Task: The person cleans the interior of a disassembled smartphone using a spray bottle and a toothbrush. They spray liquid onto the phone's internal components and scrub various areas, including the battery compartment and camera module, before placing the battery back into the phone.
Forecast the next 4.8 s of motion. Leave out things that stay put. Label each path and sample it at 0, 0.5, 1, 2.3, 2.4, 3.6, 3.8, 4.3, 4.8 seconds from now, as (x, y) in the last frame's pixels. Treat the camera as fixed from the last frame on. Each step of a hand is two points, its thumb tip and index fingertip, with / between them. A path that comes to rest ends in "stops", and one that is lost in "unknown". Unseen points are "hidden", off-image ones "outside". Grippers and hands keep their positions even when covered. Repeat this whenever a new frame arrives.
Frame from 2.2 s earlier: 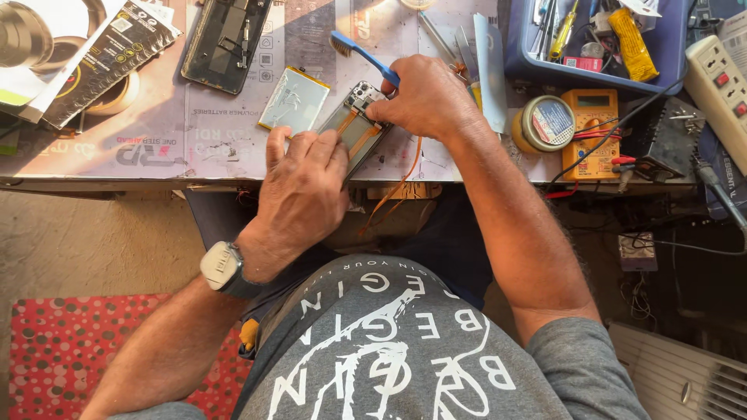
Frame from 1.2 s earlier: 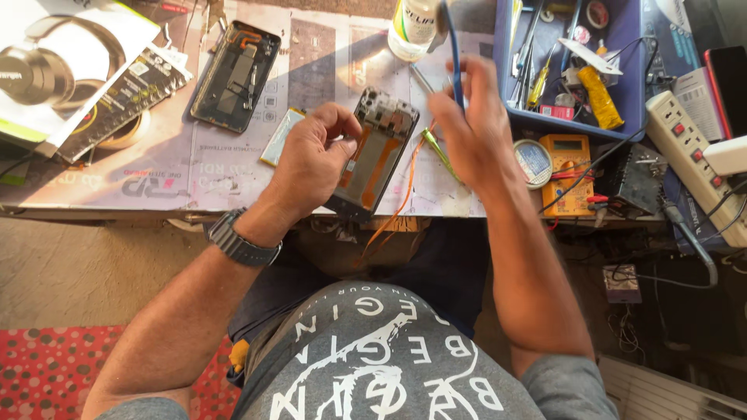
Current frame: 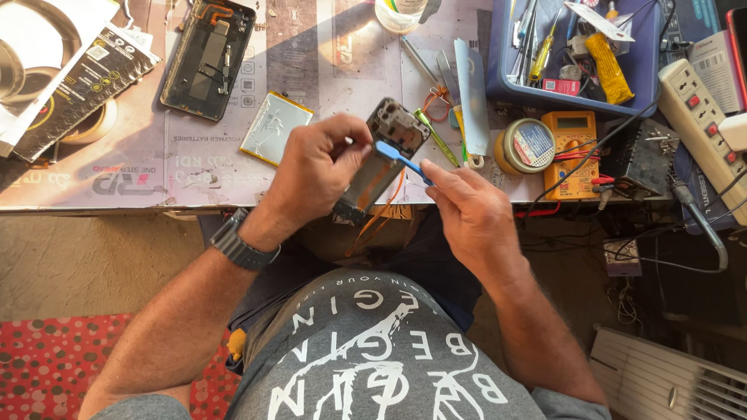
blue toothbrush: (416, 168) (431, 168) (413, 174) (423, 168) (420, 170) (421, 164) (421, 166) (414, 166) (425, 162)
left hand: (368, 146)/(368, 145) (363, 157)/(366, 147) (360, 156)/(366, 147) (367, 162)/(376, 153) (368, 162)/(376, 153) (369, 156)/(372, 148) stops
right hand: (429, 191)/(426, 162) (440, 189)/(443, 164) (421, 195)/(424, 170) (443, 181)/(435, 162) (443, 181)/(437, 162) (439, 175)/(435, 157) stops

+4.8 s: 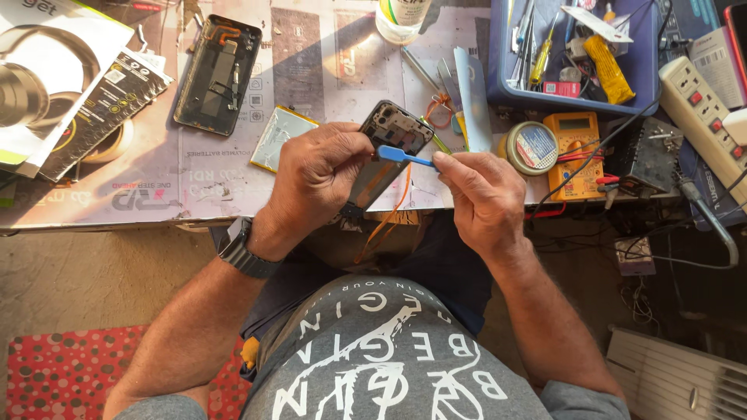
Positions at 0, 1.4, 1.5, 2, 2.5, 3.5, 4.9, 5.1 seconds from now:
blue toothbrush: (421, 161) (424, 158) (427, 157) (405, 145) (402, 147) (425, 153) (405, 165) (404, 165)
opened smartphone chassis with orange flex cables: (379, 160) (365, 155) (366, 155) (372, 153) (364, 165) (366, 164) (352, 157) (351, 156)
left hand: (369, 155)/(370, 149) (352, 145)/(353, 142) (353, 145)/(353, 141) (357, 148)/(357, 141) (356, 153)/(334, 136) (355, 151)/(336, 129) (364, 158)/(324, 159) (363, 158)/(324, 160)
right hand: (434, 174)/(430, 156) (442, 172)/(441, 152) (442, 173)/(440, 152) (435, 162)/(430, 142) (428, 162)/(423, 143) (444, 167)/(441, 147) (423, 186)/(422, 166) (423, 187)/(422, 168)

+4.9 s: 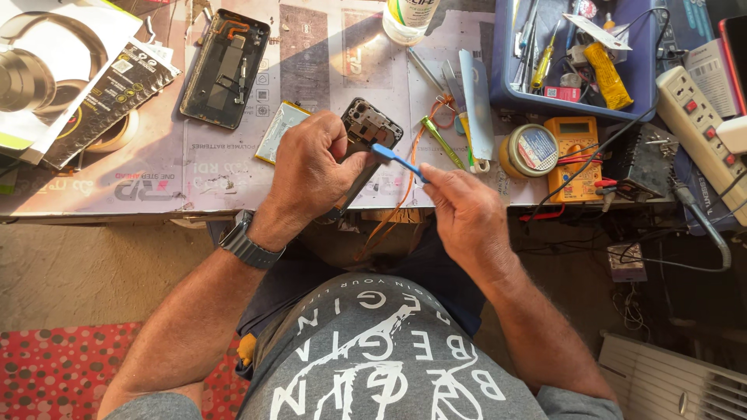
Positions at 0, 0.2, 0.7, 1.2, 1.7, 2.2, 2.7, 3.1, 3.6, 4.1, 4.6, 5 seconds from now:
opened smartphone chassis with orange flex cables: (358, 156) (357, 156) (360, 154) (360, 158) (359, 154) (362, 153) (363, 156) (367, 157) (366, 155) (372, 159) (382, 167) (378, 176)
left hand: (369, 158)/(331, 158) (368, 158)/(331, 158) (367, 155)/(333, 157) (366, 153)/(332, 155) (365, 153)/(332, 155) (365, 151)/(335, 153) (360, 155)/(339, 153) (359, 155)/(333, 153) (360, 154)/(332, 154) (364, 156)/(341, 158) (374, 164)/(350, 164) (373, 172)/(348, 170)
right hand: (427, 186)/(426, 167) (427, 187)/(426, 169) (427, 187)/(425, 167) (428, 185)/(425, 166) (429, 185)/(425, 165) (426, 183)/(422, 163) (432, 175)/(429, 153) (441, 175)/(437, 153) (447, 175)/(443, 153) (438, 172)/(436, 153) (436, 171)/(433, 150) (433, 169)/(430, 148)

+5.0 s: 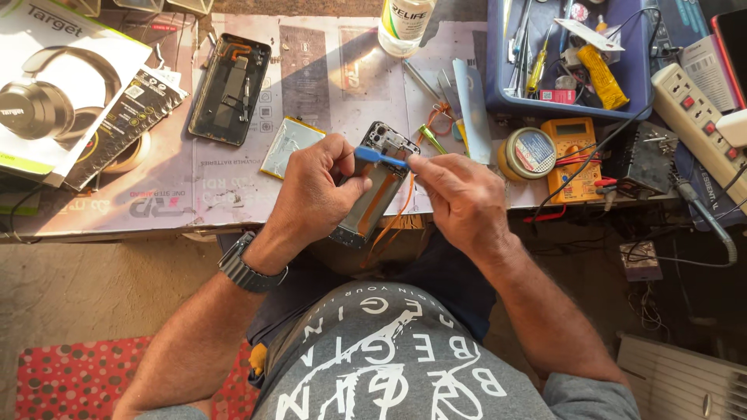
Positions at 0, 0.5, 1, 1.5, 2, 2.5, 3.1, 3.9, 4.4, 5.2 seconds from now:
blue toothbrush: (394, 162) (411, 148) (404, 156) (410, 169) (416, 167) (403, 173) (398, 176) (391, 176) stops
left hand: (367, 181)/(343, 180) (365, 182)/(345, 184) (363, 182)/(344, 183) (364, 180)/(347, 179) (372, 176)/(351, 182) (367, 179)/(348, 184) (360, 178)/(341, 184) (353, 174)/(337, 183) stops
right hand: (426, 176)/(422, 156) (430, 168)/(425, 147) (431, 171)/(425, 151) (427, 184)/(423, 162) (430, 188)/(427, 166) (423, 190)/(418, 170) stops

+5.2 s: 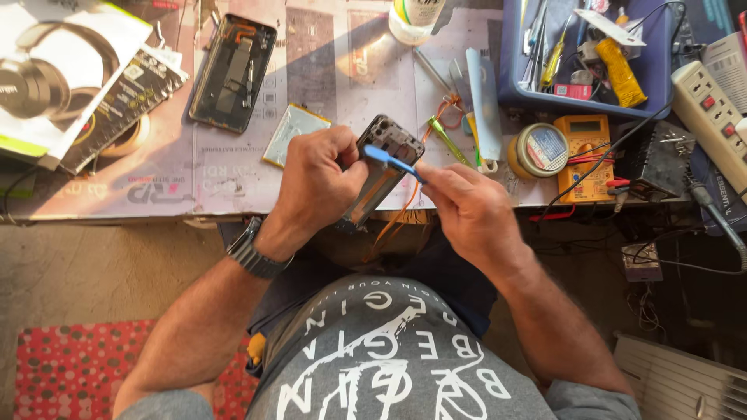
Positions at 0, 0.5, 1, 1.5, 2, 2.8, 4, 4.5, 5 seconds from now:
blue toothbrush: (403, 166) (432, 174) (418, 166) (414, 164) (395, 160) (417, 164) (403, 164) (407, 158) (429, 172)
left hand: (361, 161)/(345, 168) (377, 170)/(339, 170) (375, 161)/(336, 166) (375, 163)/(334, 167) (379, 162)/(336, 168) (376, 159)/(339, 163) (362, 159)/(350, 166) (362, 153)/(344, 161) (376, 166)/(335, 167)

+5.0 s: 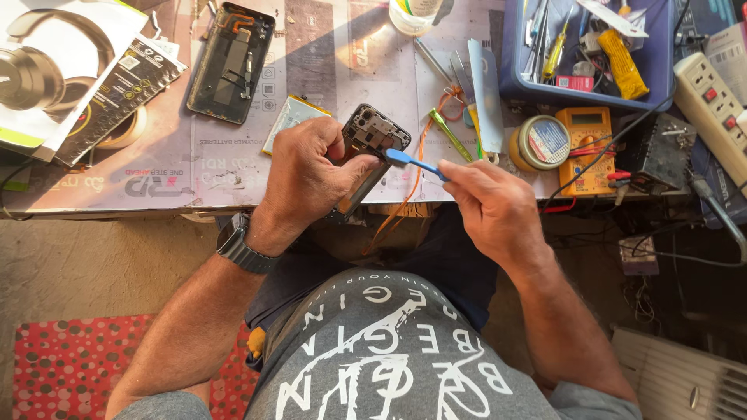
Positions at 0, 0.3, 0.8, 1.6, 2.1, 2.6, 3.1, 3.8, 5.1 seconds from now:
blue toothbrush: (426, 167) (420, 169) (414, 168) (389, 148) (423, 154) (418, 152) (431, 145) (455, 136) (421, 132)
opened smartphone chassis with orange flex cables: (363, 161) (362, 161) (362, 160) (364, 160) (362, 158) (363, 163) (360, 162) (376, 141) (394, 144)
silver phone battery with yellow edge: (293, 124) (293, 124) (293, 124) (293, 124) (293, 124) (293, 124) (293, 124) (293, 124) (355, 154)
left hand: (372, 161)/(331, 162) (372, 159)/(326, 161) (369, 158)/(327, 161) (351, 156)/(338, 161) (353, 155)/(337, 160) (355, 154)/(340, 161) (353, 151)/(335, 158) (378, 124)/(368, 116) (358, 148)/(364, 133)
right hand: (439, 184)/(436, 163) (438, 186)/(434, 165) (435, 186)/(431, 164) (419, 171)/(416, 150) (439, 169)/(435, 150) (433, 169)/(429, 148) (443, 165)/(443, 144) (465, 160)/(473, 140) (435, 154)/(433, 127)

